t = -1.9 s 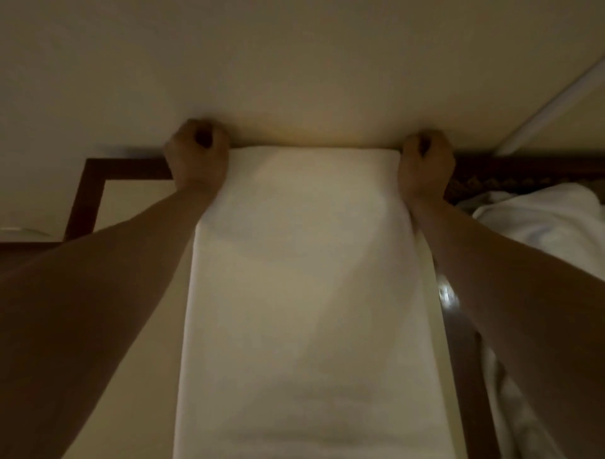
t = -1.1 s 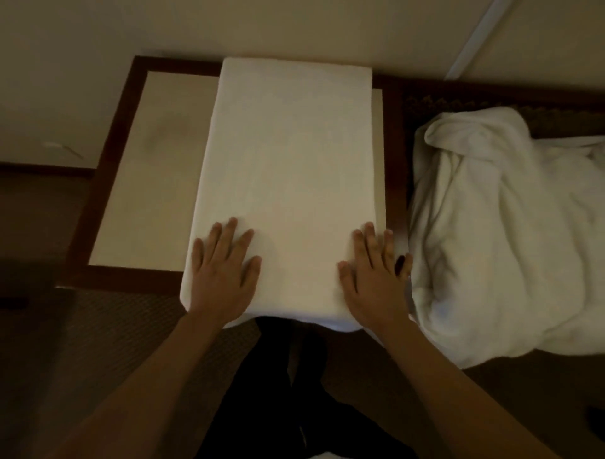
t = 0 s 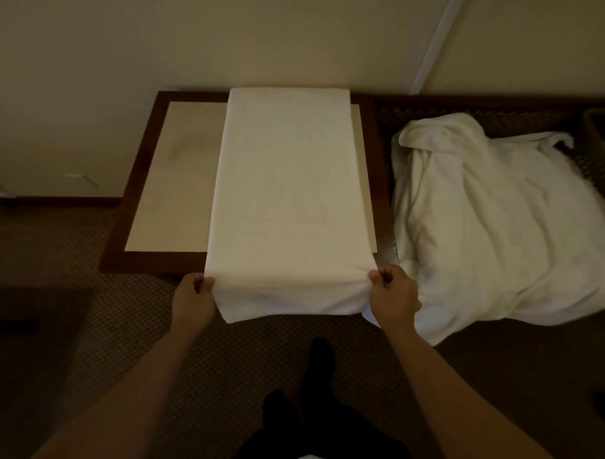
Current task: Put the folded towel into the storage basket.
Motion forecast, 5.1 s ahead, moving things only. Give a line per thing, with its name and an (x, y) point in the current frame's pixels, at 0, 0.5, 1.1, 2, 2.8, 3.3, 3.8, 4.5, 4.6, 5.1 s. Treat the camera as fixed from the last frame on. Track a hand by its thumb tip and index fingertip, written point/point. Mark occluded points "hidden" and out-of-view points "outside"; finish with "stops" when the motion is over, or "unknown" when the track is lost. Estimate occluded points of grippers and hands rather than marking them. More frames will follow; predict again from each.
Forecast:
white towel with gold hotel lettering: (290, 203) (291, 200) (289, 206) (278, 232) (284, 169) (284, 157) (285, 153) (279, 160) (282, 160) (282, 165)
left hand: (208, 276)/(206, 274) (225, 280)/(223, 274) (219, 308)/(217, 305) (187, 361)/(195, 334) (195, 156)/(200, 159) (217, 147)/(216, 153) (218, 182)/(209, 174) (239, 192)/(238, 175) (266, 193)/(270, 177) (224, 178)/(214, 157)
right hand: (375, 271)/(375, 273) (359, 284)/(367, 278) (363, 308)/(362, 301) (369, 355)/(364, 337) (364, 159)/(361, 164) (346, 151)/(354, 155) (348, 190)/(364, 194) (302, 190)/(314, 169) (279, 193)/(285, 173) (336, 186)/(356, 168)

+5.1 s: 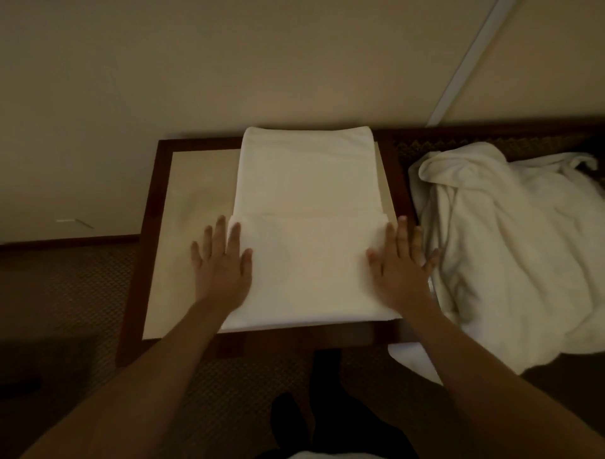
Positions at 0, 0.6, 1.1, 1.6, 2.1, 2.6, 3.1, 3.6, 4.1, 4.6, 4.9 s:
white towel with gold hotel lettering: (310, 229) (308, 256) (306, 311) (307, 293) (309, 232) (314, 224) (271, 248) (255, 258) (254, 262) (281, 278) (379, 305)
left hand: (248, 249)/(234, 224) (224, 376)/(229, 318) (193, 373)/(203, 360) (186, 269)/(191, 252) (250, 187)/(239, 187) (264, 173)/(250, 158) (214, 257)/(209, 261) (220, 258)/(212, 263) (227, 264)/(212, 259) (252, 277)/(245, 264) (341, 288)/(329, 263)
right hand: (373, 250)/(389, 224) (390, 372)/(384, 320) (407, 397)/(406, 362) (419, 309)/(419, 292) (377, 196)/(383, 196) (378, 201)/(392, 192) (325, 295)/(343, 299) (286, 273)/(302, 282) (275, 286)/(287, 289) (306, 290)/(312, 294) (417, 334)/(421, 331)

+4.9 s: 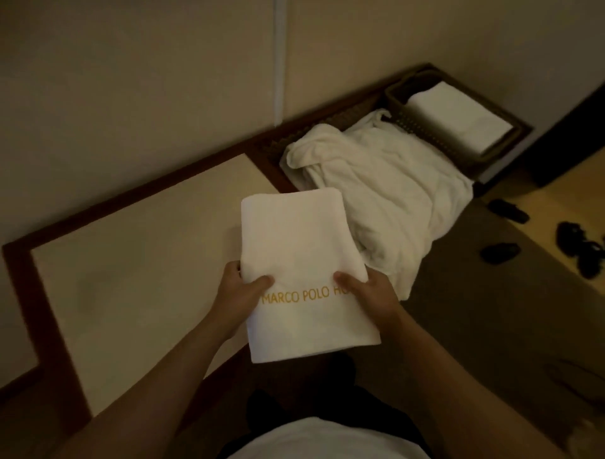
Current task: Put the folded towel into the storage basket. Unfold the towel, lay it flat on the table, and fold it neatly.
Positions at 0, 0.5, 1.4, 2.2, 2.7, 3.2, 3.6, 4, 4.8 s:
white towel with gold hotel lettering: (304, 273) (467, 265) outside (515, 86) (466, 97) (460, 108) (458, 109) (465, 103) (459, 108)
left hand: (271, 279)/(251, 268) (440, 250)/(419, 233) (589, 227)/(568, 214) (501, 77)/(480, 76) (470, 94)/(446, 107) (465, 122)/(447, 130) (464, 122)/(445, 130) (480, 113)/(463, 103) (410, 138)/(407, 130)
right hand: (337, 273)/(339, 270) (515, 274)/(508, 277) outside (550, 71)/(546, 77) (496, 87)/(486, 98) (499, 112)/(486, 117) (495, 112)/(484, 119) (489, 108)/(478, 91) (432, 130)/(419, 127)

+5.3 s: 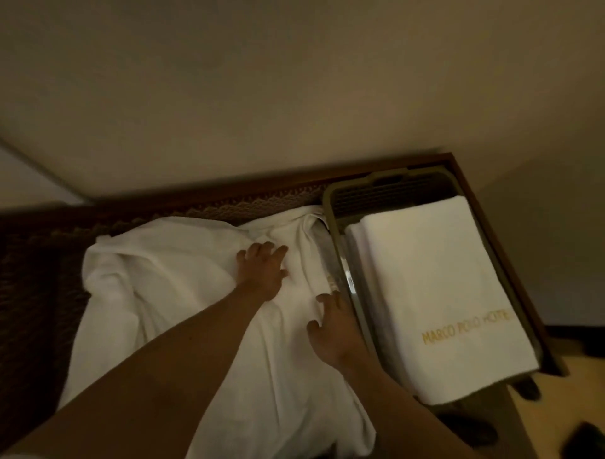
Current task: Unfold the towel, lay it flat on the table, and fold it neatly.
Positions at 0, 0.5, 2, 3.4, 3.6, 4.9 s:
crumpled white towel: (279, 317) (278, 333) outside hidden hidden hidden
left hand: (284, 267)/(283, 246) (273, 287)/(283, 264) outside unknown
right hand: (311, 321)/(317, 298) (306, 357)/(313, 327) unknown

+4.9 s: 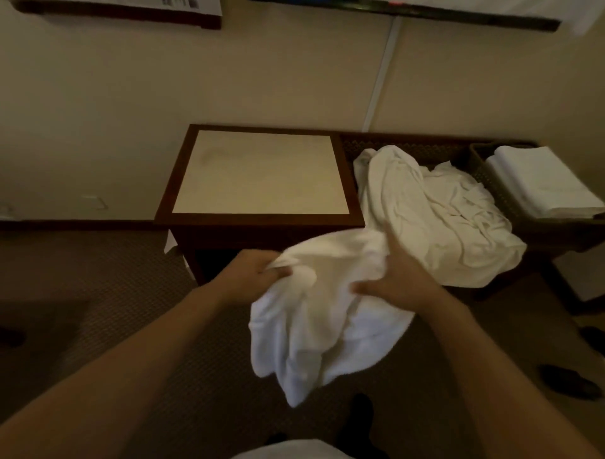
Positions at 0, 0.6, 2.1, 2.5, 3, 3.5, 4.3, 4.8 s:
crumpled white towel: (321, 312) (343, 309) (315, 360) (315, 343) (322, 308) (341, 301) (340, 303) (307, 289)
left hand: (290, 268)/(289, 278) (285, 294)/(286, 287) (331, 314)/(343, 300) (268, 336)/(268, 319) (290, 247)/(301, 258) (335, 264)/(341, 236) (333, 246)/(342, 243) (310, 234)/(311, 230)
right hand: (349, 284)/(381, 220) (377, 240)/(372, 228) (323, 311)/(315, 274) (354, 283)/(355, 282) (329, 273)/(333, 272) (333, 254)/(331, 246) (331, 235)/(328, 237) (313, 235)/(306, 230)

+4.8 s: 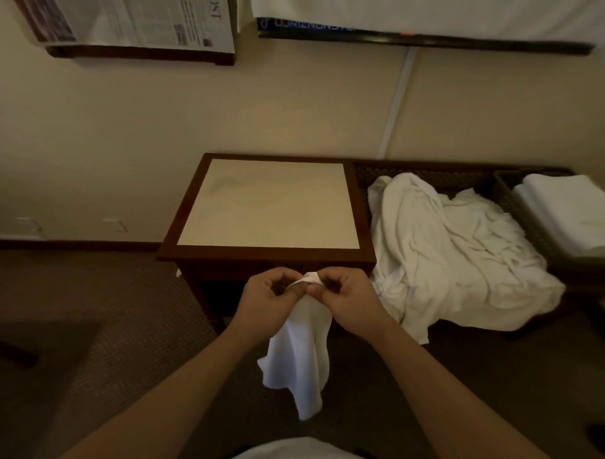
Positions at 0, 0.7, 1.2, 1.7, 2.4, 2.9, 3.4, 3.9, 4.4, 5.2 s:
crumpled white towel: (300, 348) (314, 337) (339, 330) (320, 325) (394, 343) (360, 381) (345, 344) (381, 344) (378, 360) (347, 345)
left hand: (307, 284)/(309, 279) (310, 290)/(317, 296) (300, 299)/(302, 311) (281, 315)/(270, 316) (352, 331)/(355, 332) (370, 328)/(376, 322) (332, 383)/(328, 368) (356, 354)/(357, 363) (305, 341)/(302, 336) (321, 305)/(325, 301)
right hand: (309, 285)/(302, 279) (331, 247)/(330, 245) (392, 215)/(399, 211) (353, 236)/(366, 245) (373, 227)/(383, 250) (371, 352)/(347, 290) (379, 286)/(374, 286) (401, 291)/(391, 293) (418, 308)/(420, 315) (342, 299)/(343, 281)

